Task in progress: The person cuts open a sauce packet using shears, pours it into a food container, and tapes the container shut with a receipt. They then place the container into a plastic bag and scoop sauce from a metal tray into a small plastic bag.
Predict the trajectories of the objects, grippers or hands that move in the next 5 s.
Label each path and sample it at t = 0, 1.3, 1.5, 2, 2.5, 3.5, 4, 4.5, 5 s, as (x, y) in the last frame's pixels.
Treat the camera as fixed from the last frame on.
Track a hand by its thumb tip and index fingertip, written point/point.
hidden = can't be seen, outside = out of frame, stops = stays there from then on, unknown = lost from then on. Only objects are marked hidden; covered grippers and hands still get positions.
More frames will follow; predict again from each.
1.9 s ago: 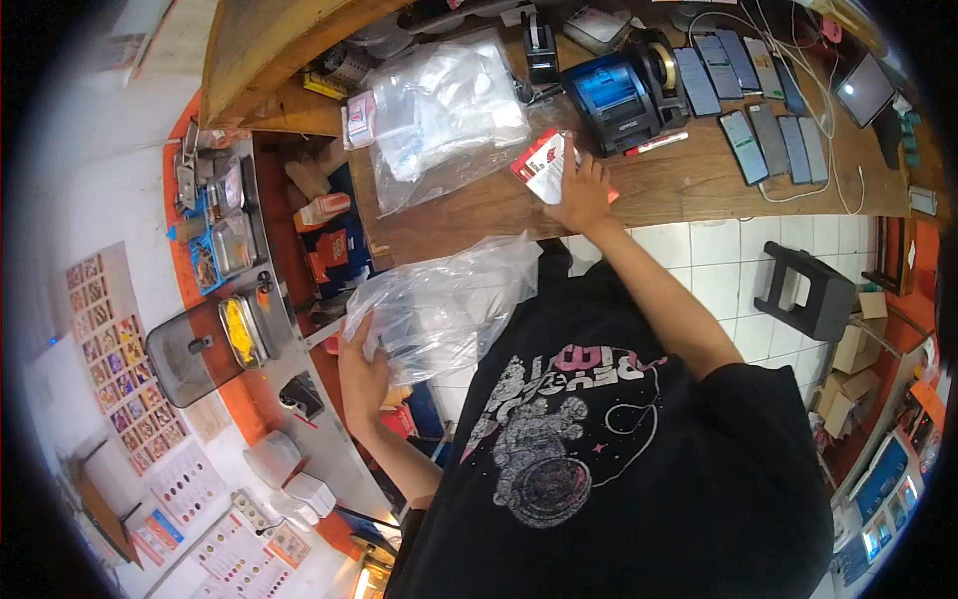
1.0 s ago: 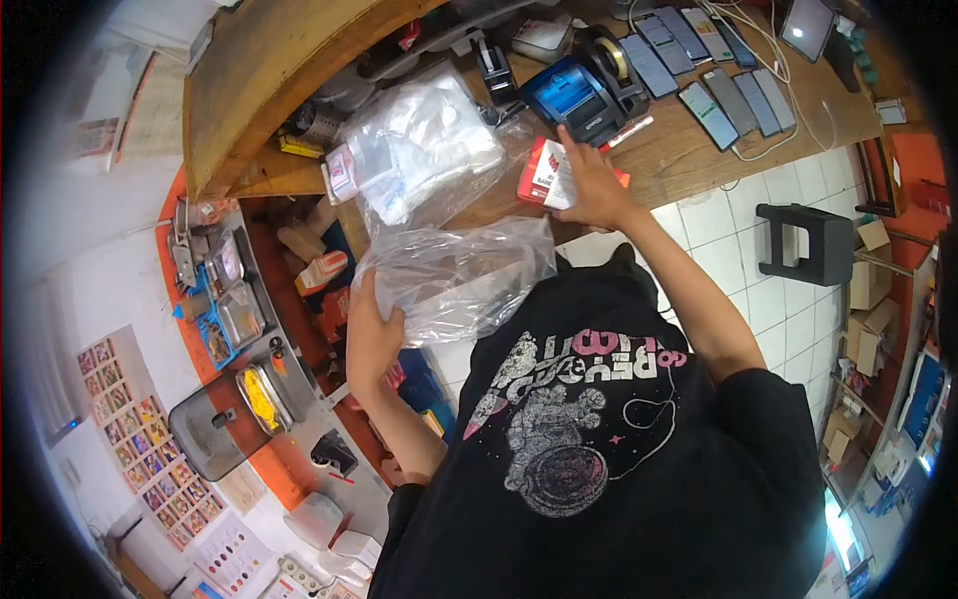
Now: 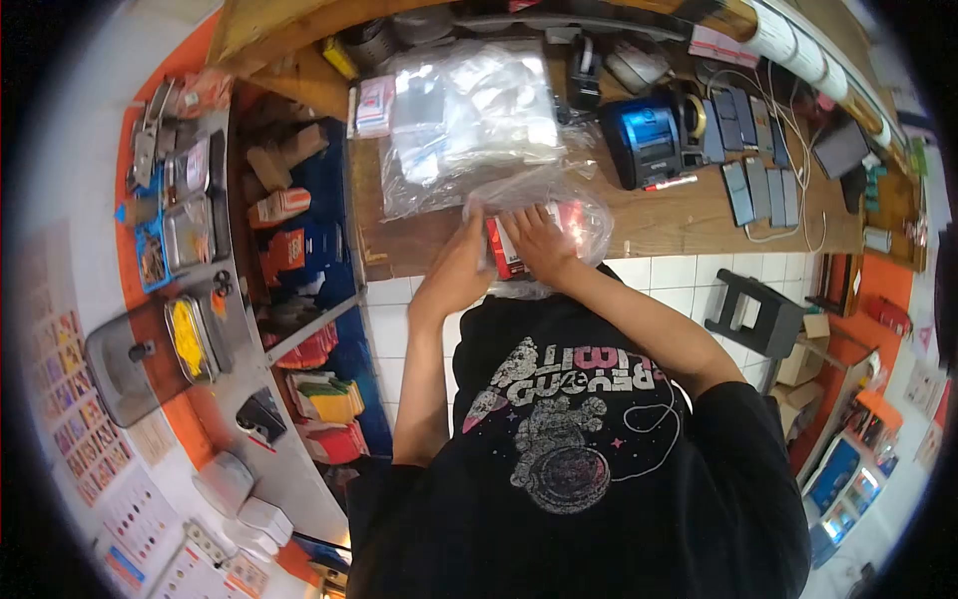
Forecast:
red food box with white label: (533, 240) (464, 214) (461, 211) (464, 211) (470, 222) (486, 232) (515, 233) (537, 216) (535, 221)
clear plastic carrier bag: (542, 222) (471, 218) (466, 215) (468, 211) (477, 220) (512, 230) (527, 245) (488, 238) (497, 242)
small clear plastic packet: hidden (477, 57) (457, 59) (505, 58) (457, 160) hidden hidden hidden hidden
left hand: (486, 274)/(477, 205) (436, 273)/(422, 216) (435, 264)/(420, 208) (432, 252)/(419, 192) (435, 253)/(420, 192) (442, 292)/(448, 236) (498, 262)/(450, 206) (536, 262)/(522, 231) (503, 226)/(488, 224)
right hand: (525, 244)/(509, 215) (453, 102)/(462, 90) (468, 87)/(471, 85) (526, 60)/(532, 53) (499, 184)/(494, 187) (612, 276)/(618, 259) (575, 260)/(563, 196) (502, 253)/(502, 224) (661, 97)/(655, 91)

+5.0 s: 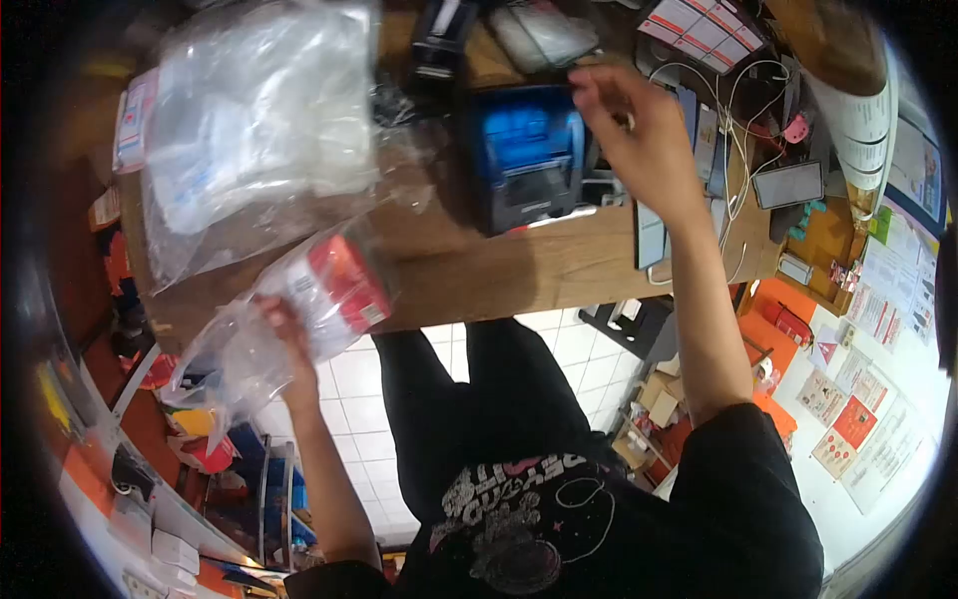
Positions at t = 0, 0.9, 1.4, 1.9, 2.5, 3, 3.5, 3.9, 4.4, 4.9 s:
red food box with white label: (332, 288) (416, 262) (424, 263) (457, 272) (445, 271) (436, 264) (446, 265) (454, 268) stops
clear plastic carrier bag: (277, 329) (374, 296) (388, 311) (429, 334) (425, 336) (405, 327) (415, 315) (425, 325) (430, 304) (426, 296)
strip of clear tape: hidden hidden (651, 152) (455, 323) hidden hidden hidden hidden hidden hidden
left hand: (279, 313)/(269, 293) (385, 321)/(370, 312) (396, 330)/(382, 307) (424, 334)/(412, 320) (412, 337)/(394, 324) (403, 347)/(382, 334) (427, 346)/(404, 329) (435, 350)/(417, 330) (451, 333)/(419, 314) (440, 338)/(427, 318)
right hand: (575, 104)/(566, 87) (626, 66)/(614, 50) (652, 185)/(650, 176) (466, 327)/(458, 321) (492, 308)/(484, 304) (454, 327)/(443, 322) (452, 333)/(442, 323) (459, 326)/(452, 322) (491, 334)/(479, 326) (484, 325)/(478, 326)

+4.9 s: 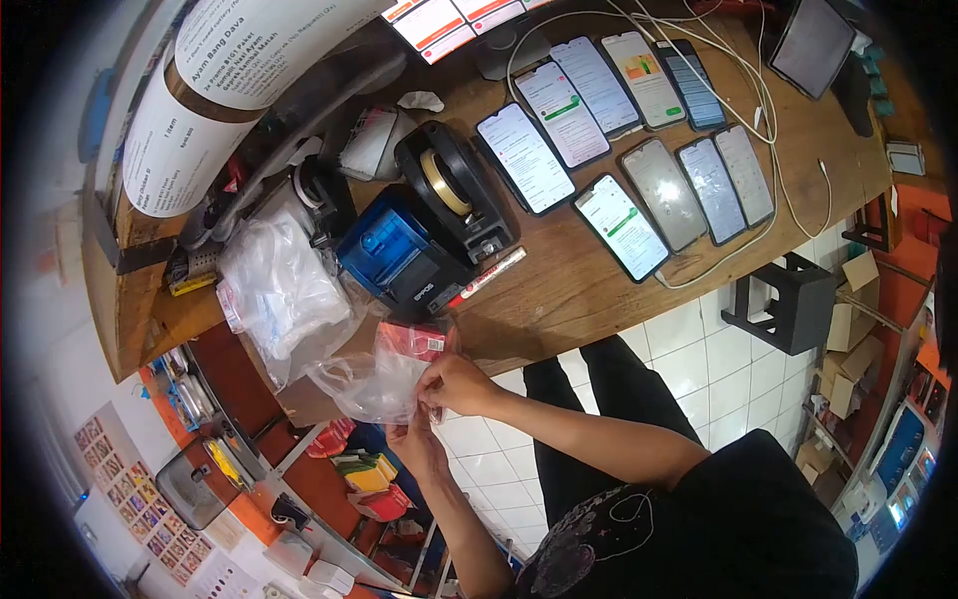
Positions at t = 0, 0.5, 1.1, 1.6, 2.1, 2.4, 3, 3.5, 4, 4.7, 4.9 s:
red food box with white label: (409, 353) (408, 350) (403, 350) (402, 345) (402, 348) (370, 366) stops
clear plastic carrier bag: (377, 379) (375, 374) (373, 374) (364, 374) (365, 368) (335, 374) stops
printed paper receipt: hidden hidden hidden hidden hidden hidden (919, 220) (654, 390) (427, 410) (453, 457) (463, 428)
left hand: (413, 405)/(403, 391) (409, 404)/(400, 394) (406, 405)/(401, 397) (401, 401)/(401, 396) (394, 390)/(393, 388) (348, 396)/(348, 392) (642, 402)/(627, 310) (649, 358)/(629, 284) (433, 423)/(403, 402) (455, 455)/(436, 429) (473, 422)/(464, 405)
right hand: (424, 394)/(423, 394) (419, 393)/(418, 392) (419, 392)/(414, 389) (412, 391)/(408, 386) (428, 429)/(427, 425) (834, 103)/(833, 95) (898, 227)/(889, 122) (672, 385)/(659, 280) (509, 126)/(490, 77) (466, 80)/(448, 31) (469, 77)/(453, 28)

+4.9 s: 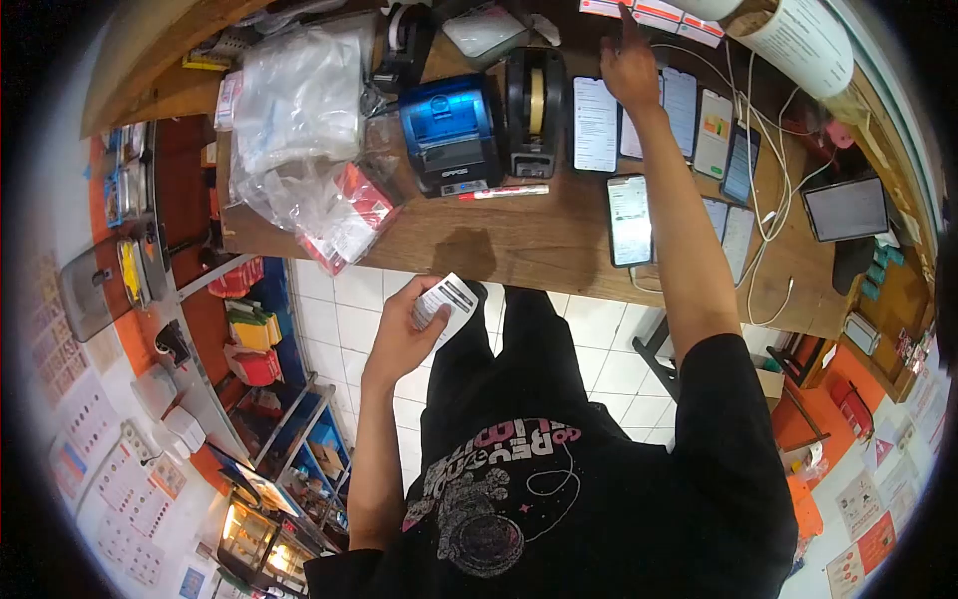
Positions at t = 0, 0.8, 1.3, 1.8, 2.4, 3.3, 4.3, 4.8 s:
printed paper receipt: (446, 307) (508, 253) (508, 225) (522, 238) (464, 286) (338, 265) hidden hidden
left hand: (448, 307)/(447, 287) (511, 245)/(509, 236) (519, 206)/(528, 195) (535, 203)/(542, 204) (431, 249)/(438, 250) (327, 261)/(322, 251) unknown
right hand: (606, 44)/(627, 6) (558, 121)/(565, 130) (538, 165)/(529, 167) (532, 278)/(524, 285) (497, 301)/(498, 301) (306, 238)/(312, 200) unknown

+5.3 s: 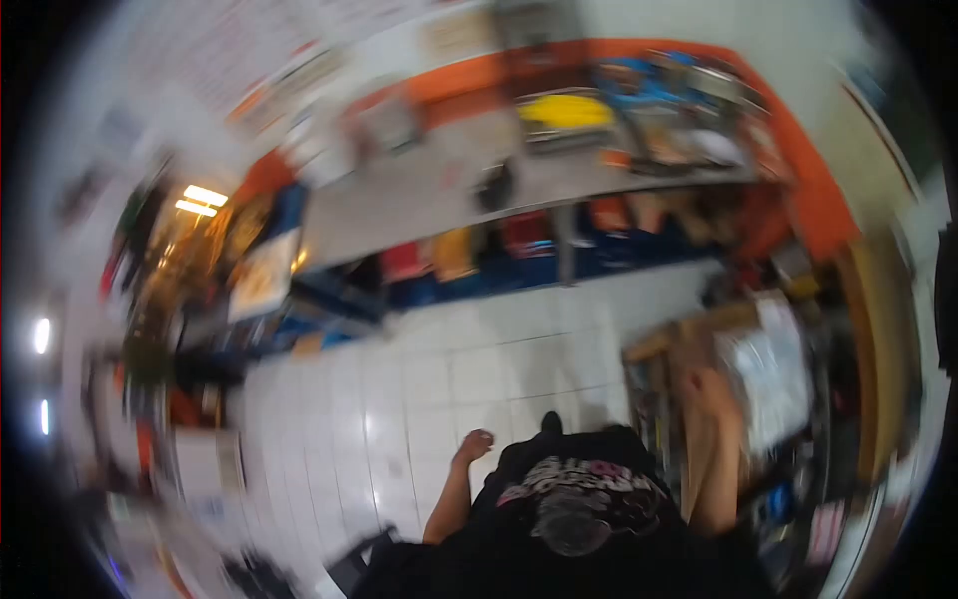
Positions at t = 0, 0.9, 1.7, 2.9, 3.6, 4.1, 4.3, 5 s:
pack of small zip bags: (718, 148) (718, 148) (710, 137) (728, 139) (726, 141) (733, 128) (740, 109) (750, 90)
left hand: (493, 441)/(494, 440) (515, 308)/(515, 312) (680, 151)/(675, 152) (727, 136)/(724, 135) (718, 129)/(717, 126) (728, 113)/(729, 113) (739, 97)/(739, 96) (745, 84)/(746, 78)
right hand: (685, 385)/(689, 383) (693, 167)/(695, 164) (719, 141)/(709, 124) (737, 134)/(732, 123) (737, 136)/(738, 142) (738, 121)/(730, 130) (746, 100)/(734, 106) (756, 81)/(747, 80)

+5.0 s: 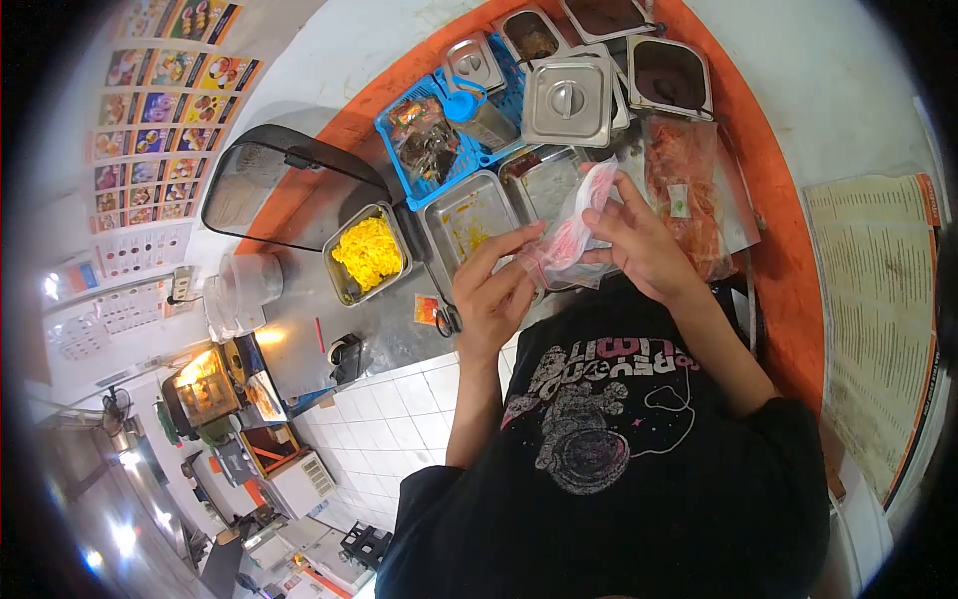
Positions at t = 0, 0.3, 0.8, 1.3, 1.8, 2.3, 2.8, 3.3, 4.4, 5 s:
pack of small zip bags: (576, 232) (581, 234) (583, 240) (583, 249) (558, 254) (569, 244) (572, 240) (569, 242) (545, 278) (588, 258)
small zip bag with red seal: hidden hidden hidden (511, 247) (516, 241) (509, 233) (506, 229) (510, 226) (466, 259) (561, 232)
left hand: (535, 266)/(538, 250) (531, 266)/(529, 256) (537, 266)/(533, 254) (496, 250)/(497, 250) (527, 244)/(532, 229) (526, 232)/(528, 215) (529, 230)/(523, 207) (522, 230)/(532, 214) (504, 260)/(483, 233) (561, 239)/(559, 226)
right hand: (590, 212)/(585, 171) (617, 194)/(603, 182) (609, 203)/(602, 183) (592, 246)/(599, 222) (554, 241)/(551, 229) (569, 224)/(569, 226) (574, 214)/(570, 216) (561, 224)/(563, 221) (524, 263)/(525, 255) (605, 217)/(608, 220)

